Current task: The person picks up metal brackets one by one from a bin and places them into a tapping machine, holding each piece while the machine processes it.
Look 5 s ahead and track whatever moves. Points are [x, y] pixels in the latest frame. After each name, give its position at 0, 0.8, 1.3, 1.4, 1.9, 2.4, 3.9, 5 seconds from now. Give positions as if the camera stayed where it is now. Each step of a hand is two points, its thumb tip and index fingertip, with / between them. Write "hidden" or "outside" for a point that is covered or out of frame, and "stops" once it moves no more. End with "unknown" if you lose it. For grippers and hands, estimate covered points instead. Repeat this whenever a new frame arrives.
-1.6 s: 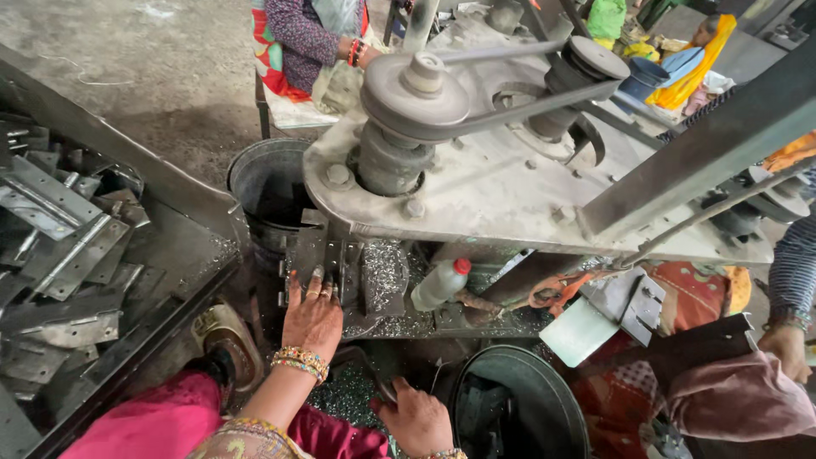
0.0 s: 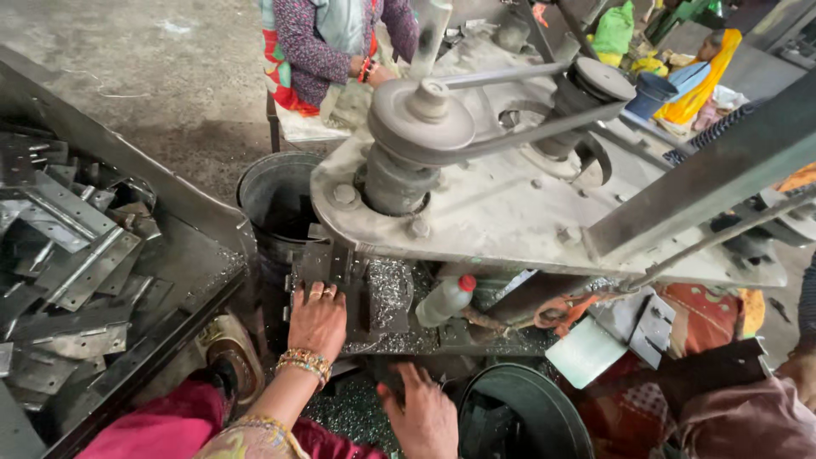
stack of steel hinges: hidden [118, 261] [125, 263] [124, 262] [185, 286] [348, 306] [348, 275] [339, 268]
bent metal machine lever: [372, 370] hidden hidden hidden hidden hidden [379, 371] [384, 385]
left hand: [337, 311]/[338, 296] [112, 278]/[87, 272] [96, 294]/[84, 284] [107, 296]/[84, 281] [186, 300]/[174, 279] [357, 355]/[361, 330] [353, 313]/[345, 308] [345, 297]/[343, 276]

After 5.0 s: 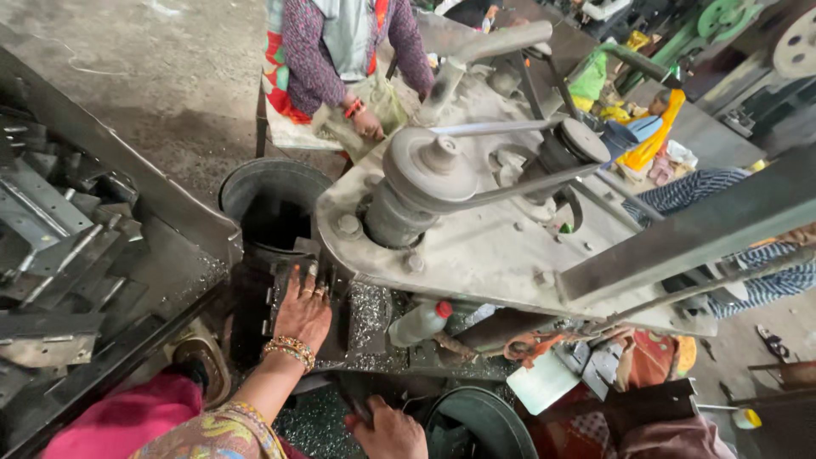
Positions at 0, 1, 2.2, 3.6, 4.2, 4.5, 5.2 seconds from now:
stack of steel hinges: [321, 278] [316, 281] [322, 305] [320, 290] [324, 280] [325, 281] [319, 267]
bent metal machine lever: [353, 397] [348, 386] [351, 363] [345, 418] [348, 414] [346, 388] [343, 414]
left hand: [325, 307]/[324, 285] [314, 319]/[320, 302] [330, 333]/[322, 319] [317, 337]/[312, 325] [326, 318]/[323, 303] [327, 323]/[326, 303] [323, 294]/[320, 284]
right hand: [352, 425]/[373, 412] [360, 397]/[379, 376] [365, 374]/[385, 358] [346, 438]/[364, 417] [348, 438]/[374, 407] [351, 429]/[373, 403] [355, 433]/[370, 413]

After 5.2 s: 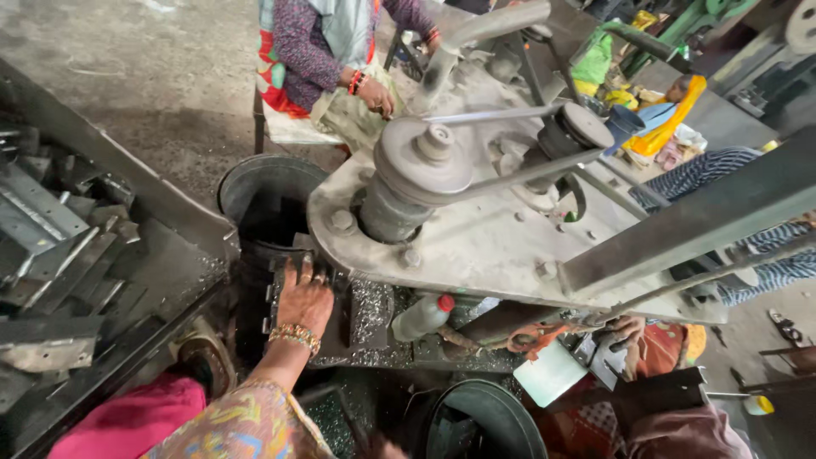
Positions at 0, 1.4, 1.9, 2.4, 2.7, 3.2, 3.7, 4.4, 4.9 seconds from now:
stack of steel hinges: hidden [112, 250] [118, 247] [164, 271] [257, 290] [321, 315] [324, 307] [325, 285] [326, 291]
bent metal machine lever: [349, 414] hidden hidden hidden [344, 365] [354, 373] [351, 390] [352, 402] [349, 411]
left hand: [325, 294]/[322, 285] [95, 266]/[66, 266] [125, 291]/[104, 287] [164, 285]/[151, 262] [250, 327]/[256, 305] [317, 355]/[319, 333] [319, 337]/[321, 312] [326, 326]/[319, 309] [320, 332]/[320, 309]

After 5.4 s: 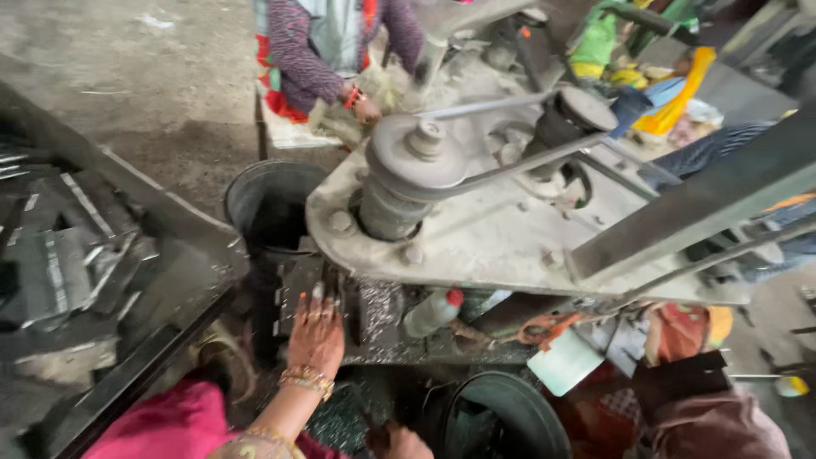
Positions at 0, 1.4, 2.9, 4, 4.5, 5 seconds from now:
stack of steel hinges: [333, 288] [334, 290] [331, 320] [332, 297] stops
bent metal machine lever: [366, 411] [374, 386] [367, 377] [364, 411] [365, 412] [362, 392]
left hand: [339, 322]/[335, 304] [345, 311]/[339, 286] [335, 359]/[338, 335] [336, 335]/[327, 318] [336, 335]/[329, 319] [331, 341]/[322, 333]
right hand: [371, 439]/[385, 429] [390, 379]/[402, 363] [382, 371]/[399, 358] [378, 447]/[393, 428] [376, 447]/[397, 413] [372, 426]/[393, 405]

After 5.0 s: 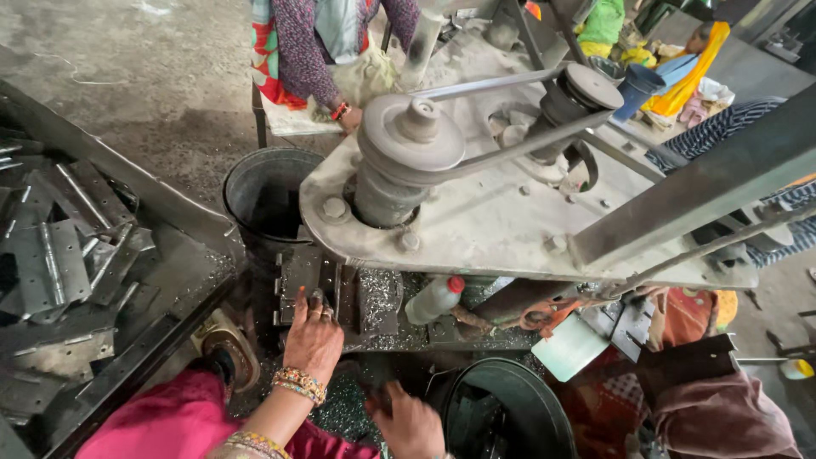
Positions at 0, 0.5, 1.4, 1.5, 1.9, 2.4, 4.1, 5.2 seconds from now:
stack of steel hinges: [330, 286] [335, 283] [335, 277] [333, 281] [332, 272] [335, 276] [348, 263] [348, 263]
stack of steel hinges: hidden hidden hidden hidden hidden hidden [92, 252] [136, 293]
bent metal machine lever: [363, 380] [360, 377] [368, 398] [366, 395] [363, 390] [365, 380] [370, 361] [370, 361]
left hand: [333, 329]/[325, 320] [339, 317]/[333, 313] [336, 321]/[333, 304] [337, 319]/[332, 308] [337, 290]/[332, 279] [338, 299]/[334, 288] [135, 278]/[61, 262] [153, 302]/[133, 286]
right hand: [373, 413]/[394, 393] [373, 401]/[394, 378] [367, 431]/[385, 413] [366, 425]/[388, 404] [375, 410]/[393, 386] [370, 405]/[392, 392] [413, 351]/[417, 348] [391, 360]/[402, 346]

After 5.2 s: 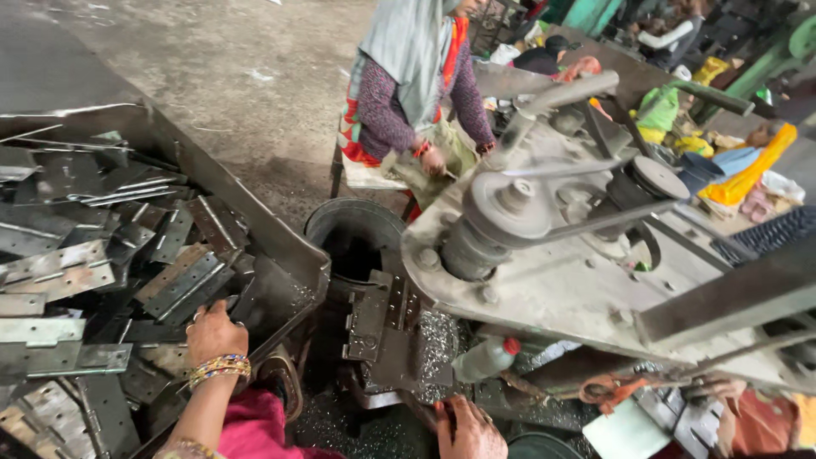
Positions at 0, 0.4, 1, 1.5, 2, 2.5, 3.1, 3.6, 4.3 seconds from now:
stack of steel hinges: [224, 310] [346, 329] [392, 362] [393, 360] [395, 349] [392, 348] [394, 340] [392, 328] [397, 321]
bent metal machine lever: [414, 404] [414, 404] [414, 404] [414, 404] [414, 404] [412, 416] [405, 451] [399, 457] [399, 449]
left hand: [236, 320]/[223, 303] [333, 347]/[347, 334] [394, 406]/[393, 380] [397, 423]/[385, 400] [391, 410]/[395, 370] [399, 408]/[393, 375] [395, 384]/[388, 363] [394, 363]/[390, 343] [399, 355]/[394, 343]
right hand: [440, 410]/[451, 397] [440, 413]/[454, 405] [432, 420]/[452, 403] [431, 423]/[451, 404] [430, 425]/[449, 409] [430, 427]/[450, 409] outside outside outside

